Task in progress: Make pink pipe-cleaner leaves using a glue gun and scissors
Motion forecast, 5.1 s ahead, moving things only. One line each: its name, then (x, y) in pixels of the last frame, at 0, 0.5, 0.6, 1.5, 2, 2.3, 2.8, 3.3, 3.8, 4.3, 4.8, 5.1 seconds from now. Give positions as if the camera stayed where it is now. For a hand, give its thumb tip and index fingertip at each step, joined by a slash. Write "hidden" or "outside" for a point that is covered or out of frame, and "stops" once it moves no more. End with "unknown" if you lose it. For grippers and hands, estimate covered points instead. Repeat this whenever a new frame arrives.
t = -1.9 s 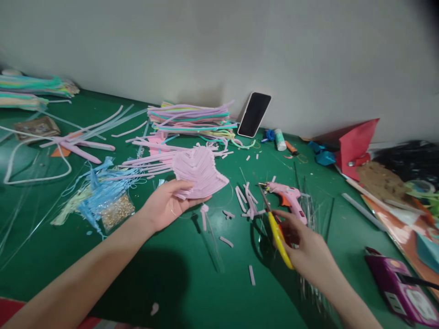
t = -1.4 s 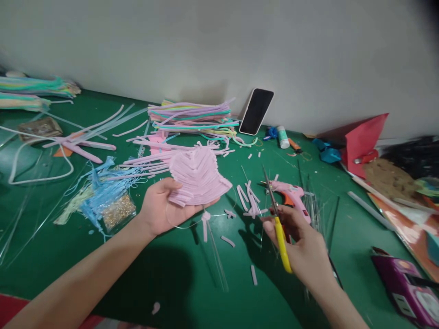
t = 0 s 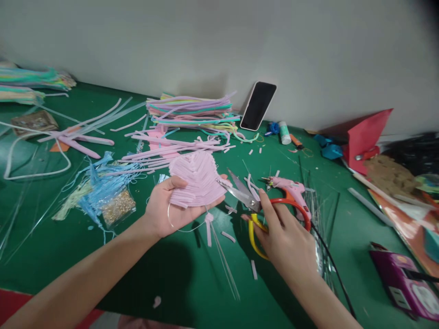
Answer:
pink pipe-cleaner leaf: (196, 179) (197, 176) (196, 176) (197, 182) (202, 182) (203, 179) (210, 190) (210, 192) (210, 194) (209, 190) stops
scissors with yellow and red handles: (260, 210) (255, 205) (253, 204) (249, 209) (258, 210) (261, 205) (247, 222) stops
left hand: (191, 185)/(207, 162) (189, 179)/(202, 160) (190, 180)/(201, 162) (194, 188)/(201, 170) (196, 189)/(204, 173) (197, 190)/(203, 170) (206, 195)/(211, 186) (208, 195)/(209, 187) (208, 193)/(211, 187) (207, 190)/(211, 186) (206, 189)/(208, 185) (204, 188)/(208, 183)
right hand: (252, 216)/(261, 192) (254, 209)/(256, 193) (253, 207)/(256, 195) (244, 206)/(257, 208) (250, 207)/(265, 209) (256, 206)/(267, 208) (247, 198)/(248, 219) (233, 201)/(244, 220) (232, 201)/(245, 215) (233, 197)/(240, 216) (250, 187)/(232, 199) (246, 193)/(248, 210)

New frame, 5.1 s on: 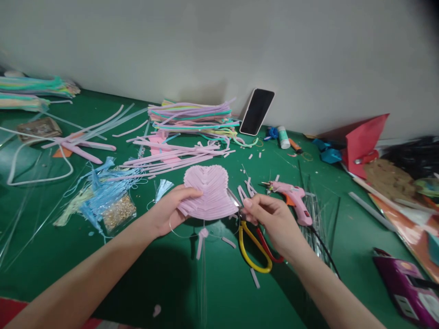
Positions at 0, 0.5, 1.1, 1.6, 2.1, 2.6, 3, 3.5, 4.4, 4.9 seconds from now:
pink pipe-cleaner leaf: (208, 193) (209, 194) (208, 192) (211, 194) (226, 183) (218, 197) (187, 168) (183, 164) (194, 169) (196, 171)
scissors with yellow and red handles: (248, 228) (248, 228) (248, 228) (248, 228) (248, 228) (248, 228) (248, 228) (249, 226) (244, 214) (246, 212)
left hand: (205, 193)/(208, 188) (207, 194)/(209, 190) (205, 191)/(210, 186) (203, 182)/(215, 187) (215, 201)/(210, 210) (209, 189)/(215, 197) (184, 168)/(191, 166) (182, 168)/(189, 162) (205, 189)/(203, 169) (212, 197)/(209, 180)
right hand: (246, 198)/(249, 216) (228, 199)/(231, 213) (259, 188)/(236, 196) (231, 205)/(227, 202) (247, 189)/(241, 185) (239, 189)/(232, 186) (267, 203)/(269, 196) (262, 237)/(255, 211) (234, 233)/(249, 201) (238, 230)/(250, 200)

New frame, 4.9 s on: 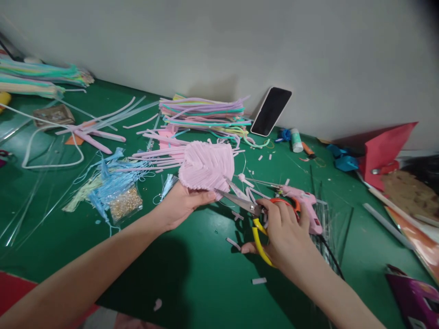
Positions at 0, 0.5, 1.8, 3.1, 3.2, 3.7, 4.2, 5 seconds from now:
pink pipe-cleaner leaf: (206, 167) (209, 165) (207, 157) (207, 165) (207, 165) (207, 165) (208, 167) (199, 153)
scissors with yellow and red handles: (261, 215) (260, 215) (242, 217) (251, 211) (252, 211) (253, 210) (253, 208) (250, 230)
left hand: (222, 196)/(219, 178) (218, 192)/(216, 176) (219, 184)/(219, 181) (210, 181)/(221, 186) (210, 180)/(223, 184) (210, 179)/(221, 181) (210, 180)/(218, 181) (207, 172)/(216, 170)
right hand: (244, 232)/(259, 202) (244, 232)/(258, 200) (219, 260)/(241, 207) (243, 215)/(253, 203) (244, 214)/(254, 203) (246, 210)/(259, 212) (248, 206)/(259, 208) (254, 234)/(258, 228)

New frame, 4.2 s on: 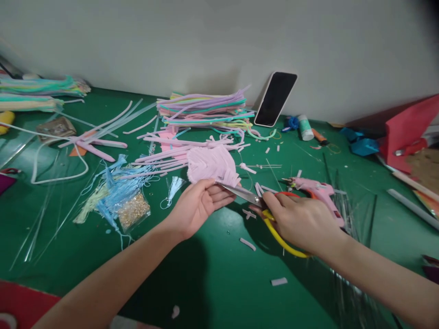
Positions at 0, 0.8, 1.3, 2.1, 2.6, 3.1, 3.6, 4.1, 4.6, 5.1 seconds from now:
pink pipe-cleaner leaf: (213, 166) (202, 152) (216, 163) (213, 162) (220, 168) (223, 177) (227, 179) (234, 177) (242, 175) (241, 175)
scissors with yellow and red handles: (266, 207) (264, 229) stops
left hand: (216, 179)/(226, 180) (213, 172)/(222, 169) (224, 180)/(230, 172) (223, 180)/(231, 169) (226, 186)/(231, 180) (216, 192)/(228, 182) (218, 183)/(223, 204) (229, 192)/(218, 196) (231, 197)/(233, 193) (233, 199)/(232, 197)
right hand: (260, 204)/(271, 205) (268, 233)/(272, 226) (243, 175)/(236, 166) (235, 184)/(227, 183) (256, 165)/(259, 143) (267, 159)/(264, 160) (254, 178)/(251, 177) (252, 189)/(253, 188) (245, 191)/(247, 195) (244, 189)/(243, 194)

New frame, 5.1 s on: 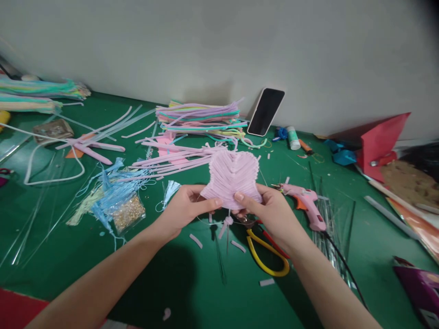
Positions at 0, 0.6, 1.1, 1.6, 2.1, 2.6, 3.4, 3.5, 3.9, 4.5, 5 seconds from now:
pink pipe-cleaner leaf: (233, 180) (228, 172) (228, 173) (227, 170) (226, 170) (228, 167) (222, 186) (220, 183) (201, 166) (198, 164) (207, 170)
scissors with yellow and red handles: (253, 229) (253, 229) (253, 229) (253, 229) (253, 229) (253, 229) (253, 229) (253, 229) (253, 229) (284, 229) (275, 215)
left hand: (225, 202)/(224, 201) (220, 189)/(225, 187) (222, 192)/(225, 194) (227, 194)/(227, 198) (225, 194)/(222, 199) (212, 179)/(219, 183) (216, 185)/(220, 188) (215, 184)/(219, 187) (183, 165)/(193, 165) (204, 183)/(202, 176) (212, 184)/(213, 174)
right hand: (236, 193)/(235, 198) (237, 201)/(235, 193) (239, 198)/(236, 194) (235, 196)/(234, 197) (239, 194)/(239, 197) (243, 195)/(243, 194) (253, 192)/(249, 182) (261, 188)/(256, 179) (275, 238)/(269, 219) (280, 241)/(279, 220) (275, 220)/(274, 198)

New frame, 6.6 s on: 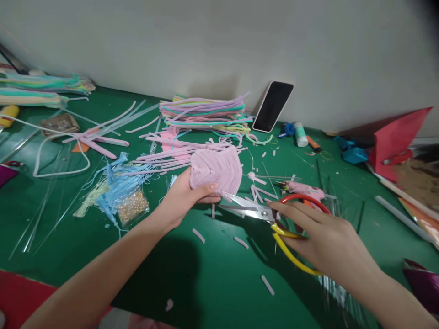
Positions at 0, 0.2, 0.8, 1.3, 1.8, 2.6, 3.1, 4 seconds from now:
pink pipe-cleaner leaf: (217, 170) (216, 169) (213, 165) (214, 166) (216, 166) (214, 161) (215, 162) (209, 162)
scissors with yellow and red handles: (274, 218) (276, 218) (272, 216) (272, 218) (273, 222) (273, 209) (270, 210) (280, 213)
left hand: (219, 185)/(215, 169) (219, 185)/(215, 169) (217, 180)/(213, 167) (218, 181)/(214, 167) (219, 182)/(217, 169) (218, 180)/(219, 169) (220, 180)/(221, 170) (214, 177)/(214, 169)
right hand: (283, 221)/(271, 206) (284, 222)/(272, 208) (286, 218)/(272, 208) (285, 220)/(278, 217) (287, 222)/(279, 218) (266, 213)/(273, 200) (271, 208)/(275, 206) (268, 216)/(283, 211)

